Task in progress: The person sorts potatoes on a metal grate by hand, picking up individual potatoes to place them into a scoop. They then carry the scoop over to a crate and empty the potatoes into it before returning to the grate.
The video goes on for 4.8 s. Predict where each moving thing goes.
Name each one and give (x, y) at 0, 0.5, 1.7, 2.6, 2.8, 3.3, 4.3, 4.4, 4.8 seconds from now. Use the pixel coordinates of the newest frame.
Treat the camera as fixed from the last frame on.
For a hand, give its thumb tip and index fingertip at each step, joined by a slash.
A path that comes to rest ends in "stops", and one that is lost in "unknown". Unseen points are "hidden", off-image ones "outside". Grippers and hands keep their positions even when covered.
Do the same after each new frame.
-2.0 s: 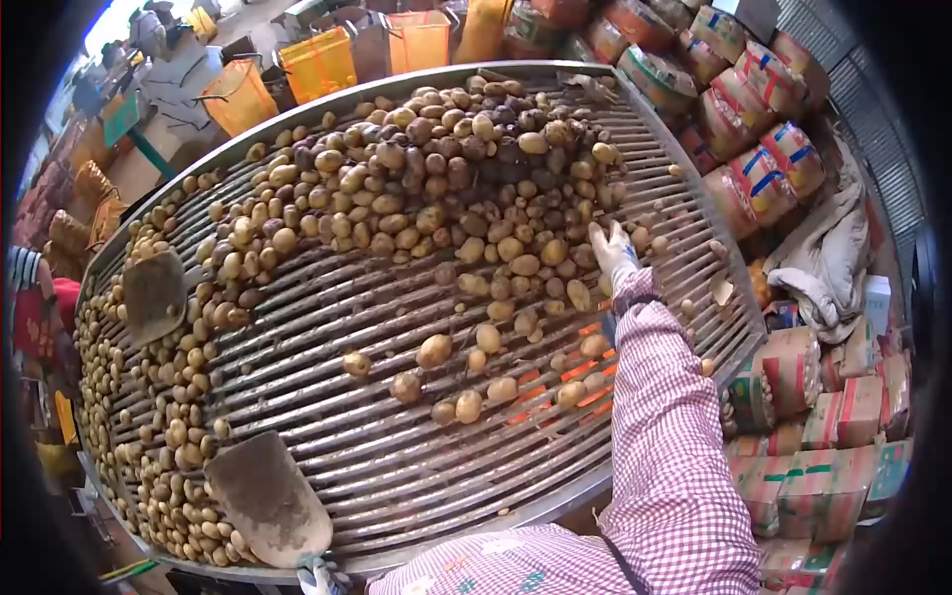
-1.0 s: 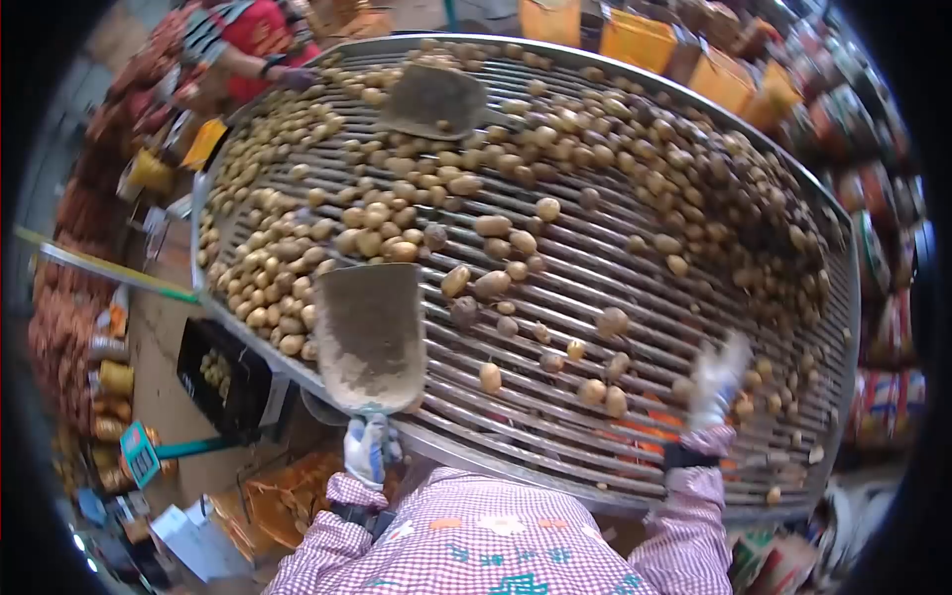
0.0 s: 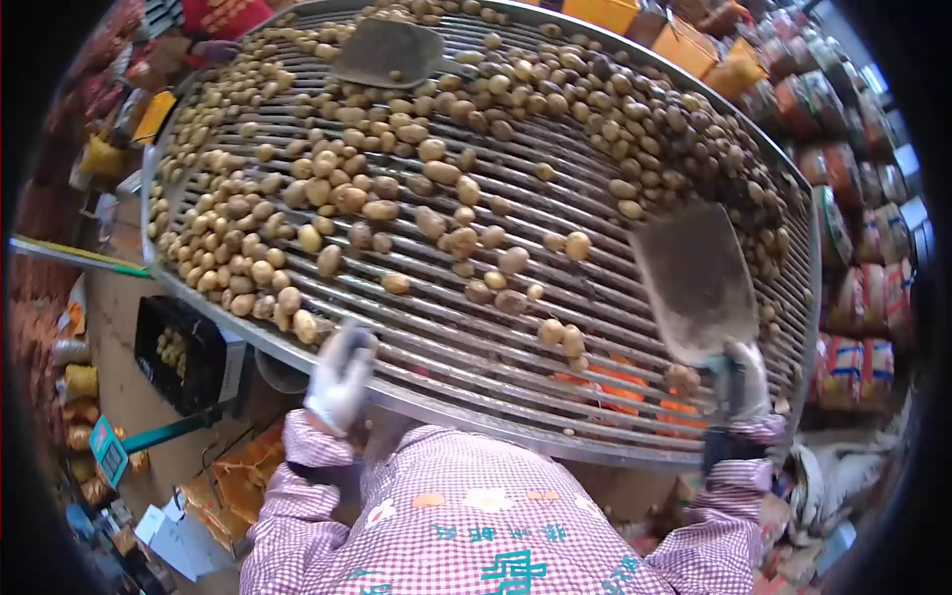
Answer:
metal scoop: (695, 283) (585, 353) (369, 161) (272, 170) (363, 181) (573, 267) (646, 256) (643, 252) (671, 241)
knife with wooden handle: (723, 410) (723, 410) (723, 410) (723, 410) (723, 410) (723, 410) (756, 275) (755, 273) (686, 281)
left hand: (367, 352)/(362, 328) (250, 301)/(247, 277) (229, 300)/(225, 281) (231, 293)/(220, 270) (254, 293)/(256, 273) (536, 335)/(543, 346) (622, 312)/(618, 337) (623, 310)/(619, 334) (649, 309)/(645, 323)
right hand: (729, 342)/(720, 340) (642, 390)/(634, 386) (406, 146)/(404, 141) (283, 236)/(296, 176) (374, 239)/(416, 194) (683, 360)/(703, 334) (751, 291)/(763, 282) (746, 292)/(763, 281) (700, 316)/(701, 293)

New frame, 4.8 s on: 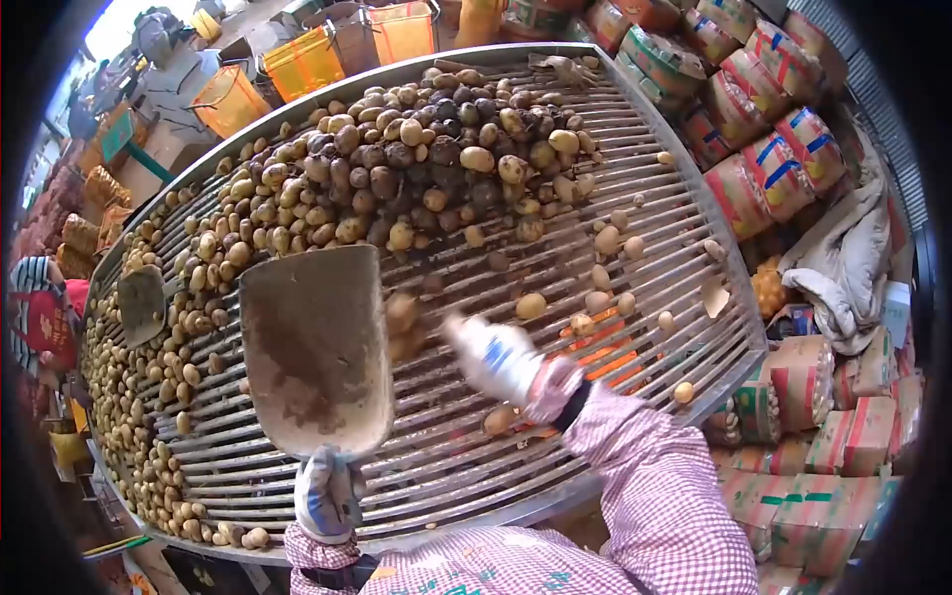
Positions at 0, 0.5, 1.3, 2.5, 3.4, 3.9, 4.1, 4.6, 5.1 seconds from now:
metal scoop: (317, 351) (352, 358) (284, 352) (312, 362) (437, 265) (432, 268) (419, 283) (421, 293) (428, 304)
knife with wooden handle: (436, 320) (551, 171) (571, 219) (446, 294) (486, 193) (486, 178) (494, 178) (503, 210) (473, 227)
rotten potato with sprout: hidden hidden hidden hidden (425, 219) (424, 281) (405, 264) (413, 262) (421, 273)
left hand: (316, 451)/(341, 452) (341, 448)/(357, 439) (287, 448)/(306, 440) (312, 452)/(333, 446) (412, 321)/(433, 329) (413, 324)/(435, 331) (404, 342)/(424, 346) (401, 352)/(426, 363) (410, 365)/(434, 368)
right hand: (470, 351)/(456, 322) (567, 202)/(572, 177) (577, 254)/(588, 222) (483, 325)/(474, 306) (534, 202)/(508, 173) (515, 196)/(500, 171) (530, 199)/(519, 178) (529, 233)/(520, 204) (516, 242)/(498, 219)

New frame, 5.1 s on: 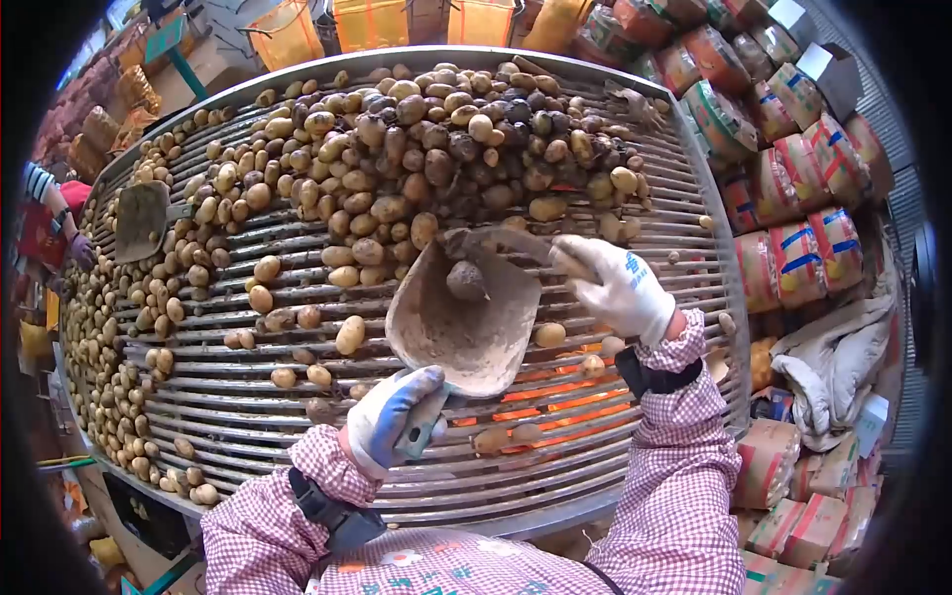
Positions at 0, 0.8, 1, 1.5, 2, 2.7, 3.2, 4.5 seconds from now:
metal scoop: (464, 315) (480, 315) (484, 317) (485, 318) (480, 314) (432, 303) (428, 295) (499, 256)
knife with wooden handle: (528, 247) (532, 265) (547, 224) (535, 232) (533, 271) (514, 190) (510, 206) (579, 158)
rotten potato with sprout: (466, 281) (473, 282) (477, 281) (474, 294) (476, 328) (415, 327) (413, 311) (483, 267)
dark muddy potato: hidden (456, 229) (456, 229) (460, 263) (475, 351) (419, 357) (411, 342) (474, 300)
small dark potato: hidden hidden hidden hidden hidden (488, 199) (403, 258) (503, 260)
left hand: (431, 376)/(452, 383) (458, 378)/(485, 395) (463, 379)/(492, 395) (472, 386)/(495, 403) (460, 391)/(477, 402) (414, 383)/(433, 399) (402, 365)/(418, 384) (469, 320)/(486, 333)
right hand: (569, 277)/(559, 248) (581, 288)/(558, 255) (581, 248)/(571, 217) (584, 259)/(566, 221) (584, 295)/(558, 258) (545, 220)/(539, 182) (551, 242)/(538, 206) (627, 185)/(606, 153)

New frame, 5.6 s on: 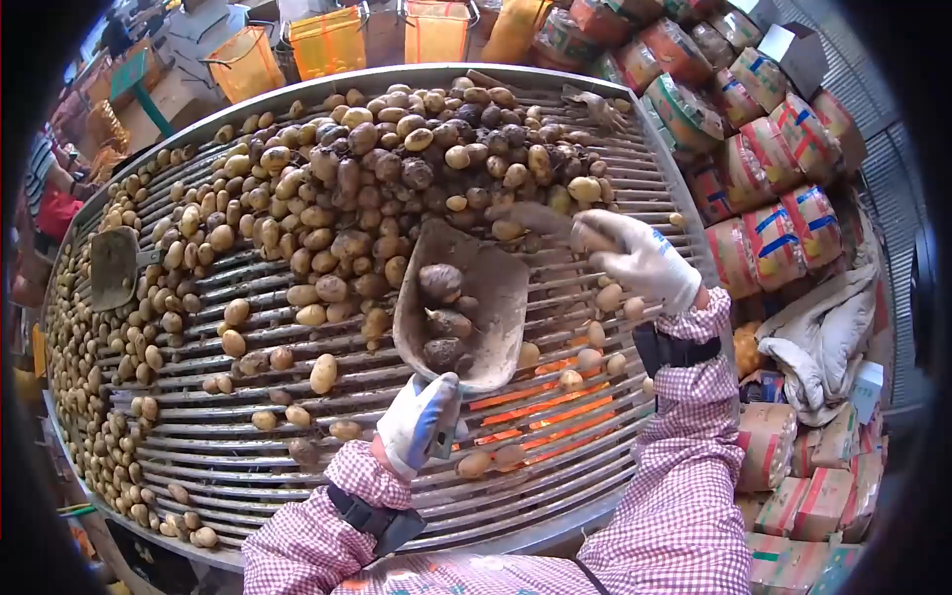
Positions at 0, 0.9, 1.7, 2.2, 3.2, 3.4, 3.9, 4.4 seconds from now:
metal scoop: (463, 305) (510, 301) (502, 313) (459, 343) (316, 442) (279, 459) (181, 534) (176, 575)
knife with wooden handle: (553, 223) (591, 156) (616, 269) (540, 358) (366, 463) (372, 462) (339, 494) (330, 467)
rotten potato with sprout: (448, 323) (492, 316) (485, 327) (445, 364) (314, 463) (280, 477) (190, 547) (185, 584)
dark muddy potato: (443, 353) (483, 341) (477, 353) (440, 392) (323, 487) (292, 500) (204, 563) (197, 591)
small dark potato: (467, 306) (512, 305) (505, 314) (464, 336) (340, 414) (303, 426) (202, 501) hidden
large rotten potato: (440, 283) (487, 284) (479, 296) (431, 332) (287, 439) (254, 456) (169, 533) (175, 584)
oblong tan potato: hidden hidden (533, 312) (490, 337) (338, 411) (299, 386) hidden hidden
left hand: (448, 376)/(457, 393) (482, 369)/(489, 384) (469, 379)/(478, 386) (446, 422)/(456, 415) (337, 518)/(351, 509) (302, 530)/(325, 523) (218, 588)/(231, 582) outside/(212, 590)
right hand: (602, 257)/(583, 217) (605, 181)/(607, 158) (641, 308)/(628, 272) (576, 405)/(577, 353) (402, 504)/(388, 473) (404, 507)/(399, 479) (359, 531)/(359, 501) (344, 505)/(355, 469)

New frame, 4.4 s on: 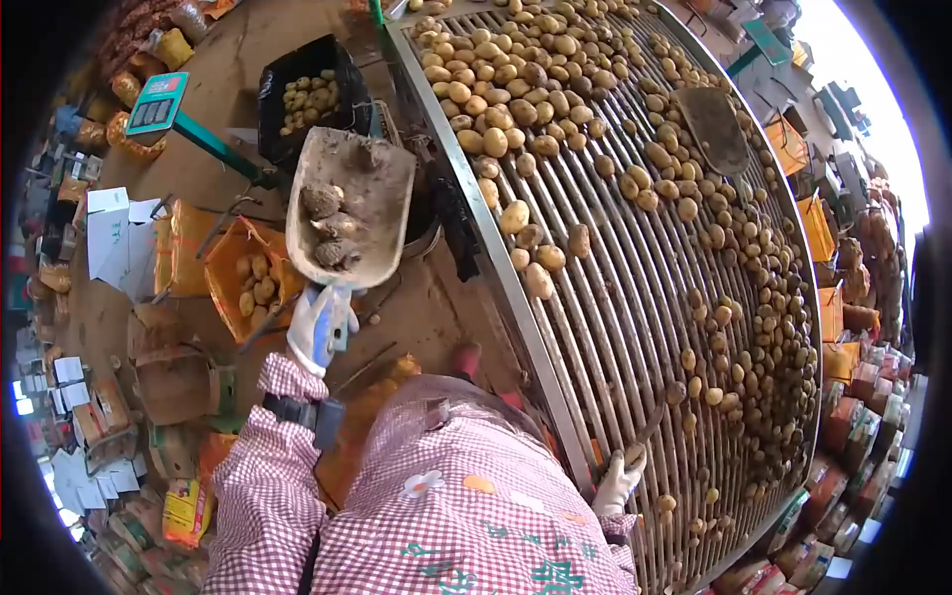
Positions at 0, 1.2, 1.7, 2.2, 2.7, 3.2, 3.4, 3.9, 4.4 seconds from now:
metal scoop: (351, 208) (623, 300) (704, 476) (726, 480) (714, 472) (711, 473) (698, 476) (698, 474) (684, 474)
knife with wooden handle: (650, 428) (642, 438) (729, 483) (744, 477) (760, 436) (755, 442) (746, 440) (733, 468) (743, 464)
round yellow blemished potato: hidden hidden hidden (744, 447) (739, 439) (732, 441) (719, 444) (694, 473) (679, 472)
reddish brown potato: hidden hidden hidden hidden hidden (744, 425) (737, 422) (681, 477) (671, 479)
left hand: (335, 285)/(347, 283) (537, 373)/(546, 339) (672, 500)/(665, 490) (692, 511)/(700, 498) (695, 490)/(677, 492) (694, 492)/(677, 494) (682, 493)/(666, 488) (680, 496)/(663, 490) (664, 499)/(642, 495)
right hand: (620, 451)/(643, 444) (621, 466)/(631, 451) (717, 500)/(718, 490) (744, 498)/(739, 485) (756, 449)/(756, 445) (755, 464)/(754, 452) (745, 458)/(745, 447) (739, 487)/(731, 474) (744, 484)/(744, 472)

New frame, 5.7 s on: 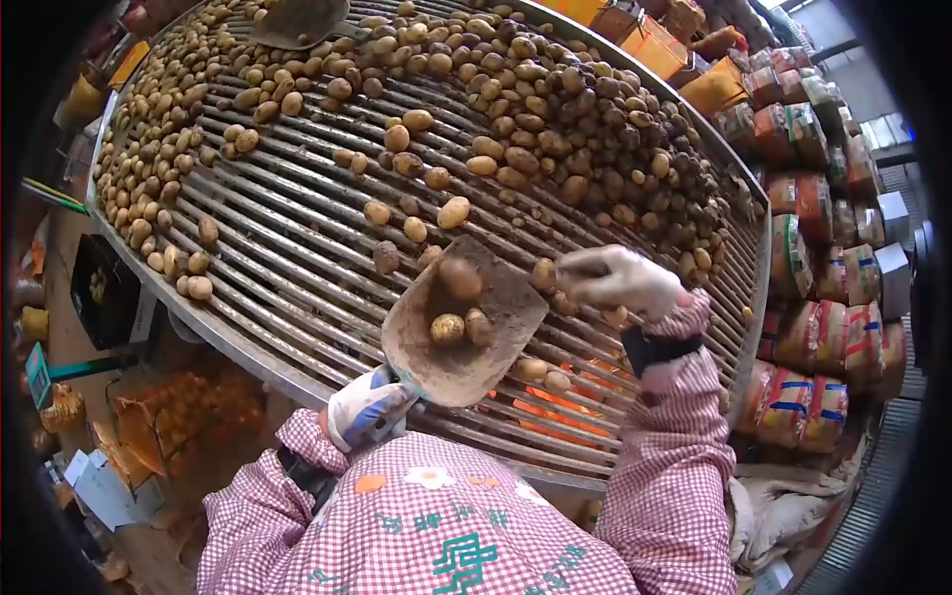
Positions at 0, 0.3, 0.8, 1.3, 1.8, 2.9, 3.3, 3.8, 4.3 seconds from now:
metal scoop: (463, 323) (454, 334) (301, 325) (314, 301) (374, 296) (517, 228) (503, 232) (504, 228) (520, 254)
knife with wooden handle: (553, 268) (560, 256) (436, 265) (422, 262) (563, 230) (646, 192) (633, 256) (577, 253) (595, 158)
round yellow blemished potato: (448, 330) (439, 340) (286, 333) (298, 306) (354, 301) (501, 234) (487, 234) (487, 230) (508, 263)
reddish brown potato: (478, 327) (475, 334) (321, 330) (332, 313) (387, 309) (513, 244) (501, 247) (496, 245) (520, 271)
large oval potato: (460, 278) (454, 291) (305, 296) (330, 279) (370, 271) (484, 219) (474, 218) (474, 213) (490, 244)
round gray-brown potato: (385, 257) (385, 257) (387, 257) (367, 315) (416, 304) (535, 240) (524, 244) (514, 251) (542, 265)
large brown potato: hidden hidden hidden hidden hidden (626, 181) (599, 242) (546, 219) (486, 237)
left hand: (414, 386)/(422, 399) (392, 413)/(404, 410) (245, 391)/(262, 391) (245, 352)/(263, 351) (299, 345)/(301, 361) (473, 274)/(470, 292) (457, 276)/(449, 289) (452, 272)/(443, 286) (470, 295)/(458, 328)
right hand: (571, 294)/(557, 272) (585, 292)/(577, 267) (448, 292)/(456, 269) (435, 304)/(438, 290) (568, 271)/(568, 259) (663, 222)/(656, 213) (643, 282)/(641, 280) (595, 277)/(584, 265) (604, 183)/(606, 181)

